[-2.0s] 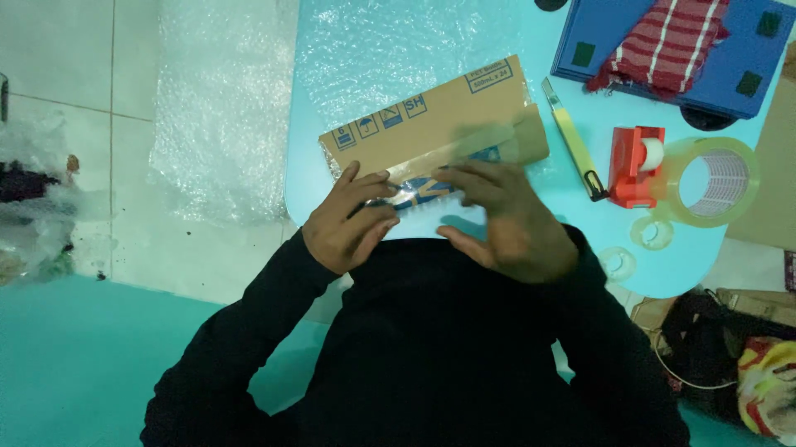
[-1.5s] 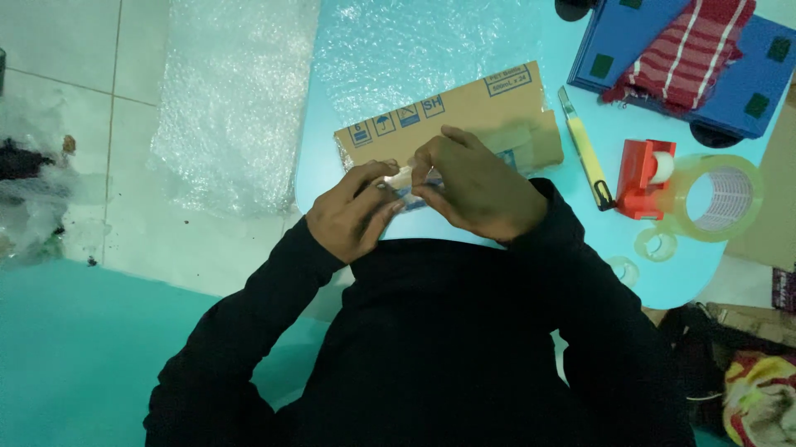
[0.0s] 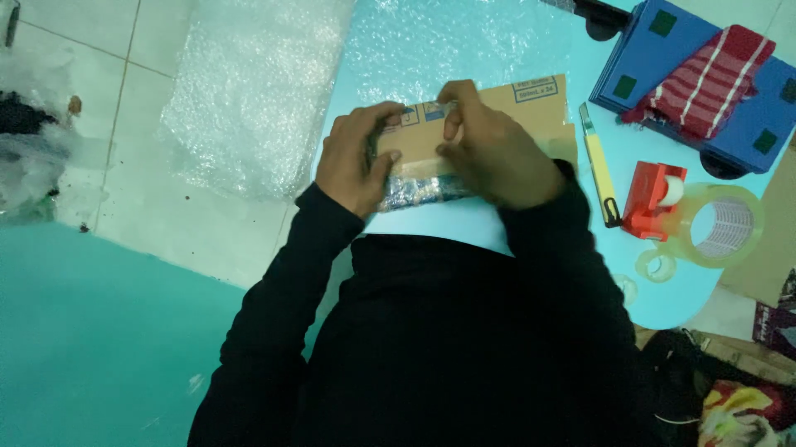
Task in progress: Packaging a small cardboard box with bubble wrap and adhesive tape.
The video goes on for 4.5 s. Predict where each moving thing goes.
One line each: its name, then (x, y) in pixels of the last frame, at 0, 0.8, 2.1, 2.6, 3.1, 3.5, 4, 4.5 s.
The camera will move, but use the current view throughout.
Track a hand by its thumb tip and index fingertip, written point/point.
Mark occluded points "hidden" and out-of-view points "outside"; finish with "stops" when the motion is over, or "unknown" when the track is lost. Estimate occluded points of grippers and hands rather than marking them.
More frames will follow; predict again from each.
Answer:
flat brown cardboard box: (473, 142) (473, 140) (478, 143) (478, 145) (471, 154) (456, 142) (454, 140) (473, 147)
left hand: (398, 159)/(397, 111) (475, 211)/(481, 146) (469, 212)/(476, 107) (463, 214)/(476, 108) (432, 117)/(446, 48) outside (394, 35)/outside (406, 41)/outside
right hand: (444, 158)/(447, 104) (540, 195)/(565, 136) (519, 170)/(543, 125) (513, 162)/(542, 97) (528, 156)/(561, 95) (478, 113)/(501, 48) (463, 118)/(491, 66) (469, 155)/(499, 98)

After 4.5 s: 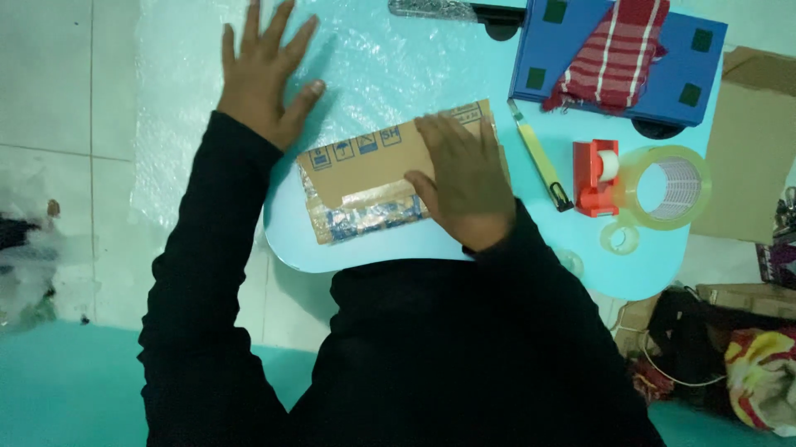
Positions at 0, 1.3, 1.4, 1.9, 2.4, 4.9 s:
flat brown cardboard box: (400, 171) (383, 161) stops
small clear tape roll with red tab: (570, 263) (530, 282) (525, 279) (525, 309) (580, 242) (705, 143)
small yellowish tape roll: (619, 237) (619, 237) (619, 237) (619, 237) (619, 237) (689, 150)
left hand: (327, 82)/(319, 23) (467, 324)/(480, 284) (469, 321)/(483, 280) (507, 309)/(519, 268) (499, 291)/(508, 285) (583, 12)/outside
right hand: (410, 175)/(423, 118) (528, 302)/(546, 263) (532, 292)/(546, 256) (523, 336)/(556, 287) (560, 263)/(607, 230) (666, 164)/(736, 129)

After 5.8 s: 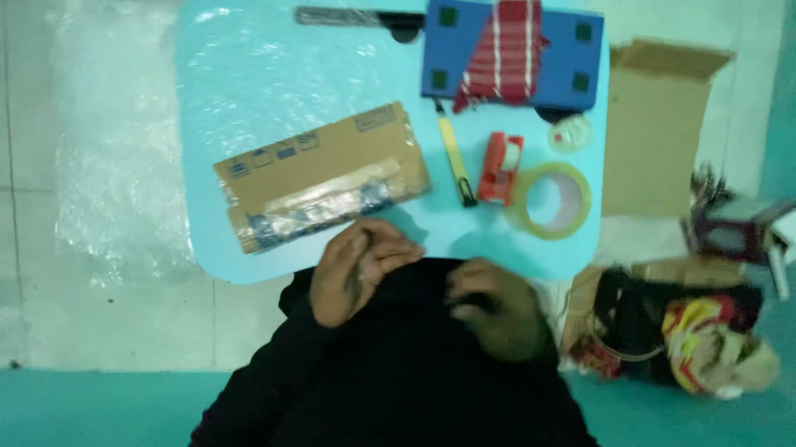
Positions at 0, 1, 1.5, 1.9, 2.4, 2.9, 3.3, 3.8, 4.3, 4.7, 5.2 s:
left hand: (355, 232)/(391, 232) (396, 286)/(408, 270) (401, 298)/(414, 292) (403, 302)/(417, 296) (402, 284)/(412, 273) (396, 261)/(406, 257) (411, 284)/(412, 255) (416, 307)/(420, 296) (406, 281)/(412, 274) (406, 280)/(422, 240) (281, 232)/(300, 200)
right hand: (452, 309)/(460, 287) (414, 278)/(409, 270) (427, 290)/(418, 292) (421, 303)/(433, 297) (398, 300)/(422, 295) (409, 276)/(415, 260) (434, 266)/(421, 245) (426, 285)/(431, 290) (418, 285)/(416, 276) (413, 283)/(415, 275) (445, 252)/(432, 238)

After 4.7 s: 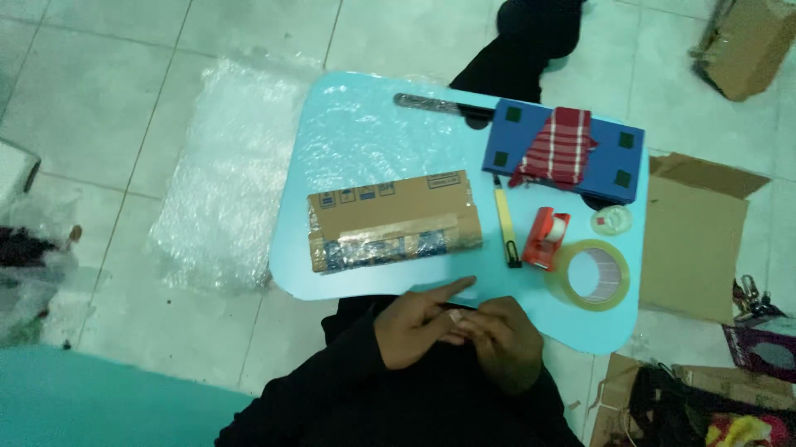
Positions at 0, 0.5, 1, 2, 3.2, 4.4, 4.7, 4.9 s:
clear bubble wrap sheet: (391, 134) (391, 134) (391, 134) (391, 134) (391, 134) (391, 134) (386, 156) (397, 156)
left hand: (457, 314)/(471, 282) (355, 259)/(378, 232) (429, 296)/(430, 288) (561, 355)/(558, 343) (338, 224)/(340, 195) (340, 255)/(337, 195) (347, 184)/(346, 141) (378, 158)/(380, 120)
right hand: (461, 319)/(466, 309) (491, 295)/(481, 280) (461, 264)/(448, 244) (367, 209)/(376, 202) (390, 219)/(392, 184) (433, 279)/(436, 258) (400, 275)/(399, 242) (390, 256)/(398, 214)

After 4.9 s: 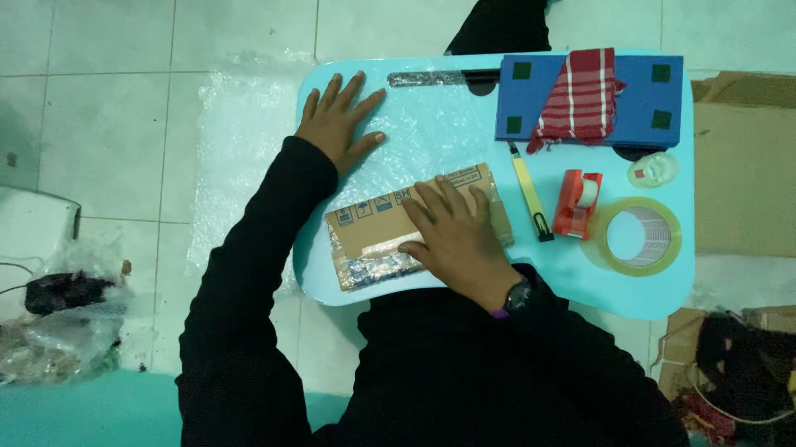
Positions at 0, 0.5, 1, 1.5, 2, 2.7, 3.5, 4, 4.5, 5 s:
flat brown cardboard box: (415, 227) (416, 230) (409, 231) (406, 241) (385, 228) (395, 236) (402, 237) (401, 244) stops
clear bubble wrap sheet: (398, 139) (404, 142) (403, 148) (401, 149) (348, 158) (348, 158) (348, 158) (348, 158) (348, 158) (361, 157)
left hand: (381, 139)/(378, 92) (397, 134)/(388, 78) (412, 138)/(412, 90) (400, 131)/(403, 83) (365, 275)/(365, 230) (373, 279)/(377, 239) (357, 259)/(372, 233) (367, 271)/(368, 228) (356, 252)/(351, 208) (346, 184)/(338, 144)
right hand: (405, 250)/(409, 203) (404, 244)/(406, 211) (397, 237)/(397, 199) (405, 246)/(403, 206) (481, 277)/(479, 253) (472, 253)/(486, 249) (457, 278)/(454, 260) (440, 320)/(438, 315) (431, 301)/(429, 294) (369, 251)/(373, 210)

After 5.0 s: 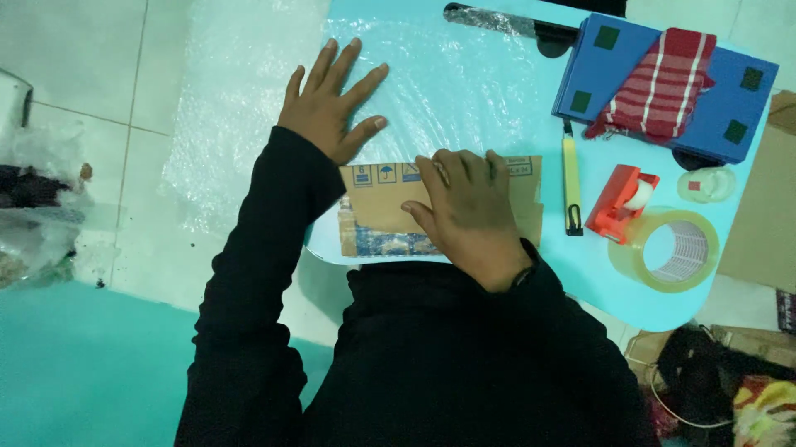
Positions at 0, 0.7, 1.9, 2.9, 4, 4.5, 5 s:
flat brown cardboard box: (435, 206) (439, 208) (445, 223) (435, 273) (449, 254) (450, 198) (448, 198)
clear bubble wrap sheet: (433, 99) (453, 102) (442, 125) stops
left hand: (385, 123)/(383, 71) (362, 85)/(341, 22) (397, 202)/(386, 176) (400, 200)/(417, 132) (431, 163)/(458, 104) (415, 126)/(435, 68) (412, 122)/(432, 62)
right hand: (408, 208)/(422, 162) (425, 225)/(424, 190) (482, 211)/(486, 181) (513, 299)/(489, 264) (511, 270)/(492, 236) (492, 174)/(468, 152) (482, 169)/(467, 149)

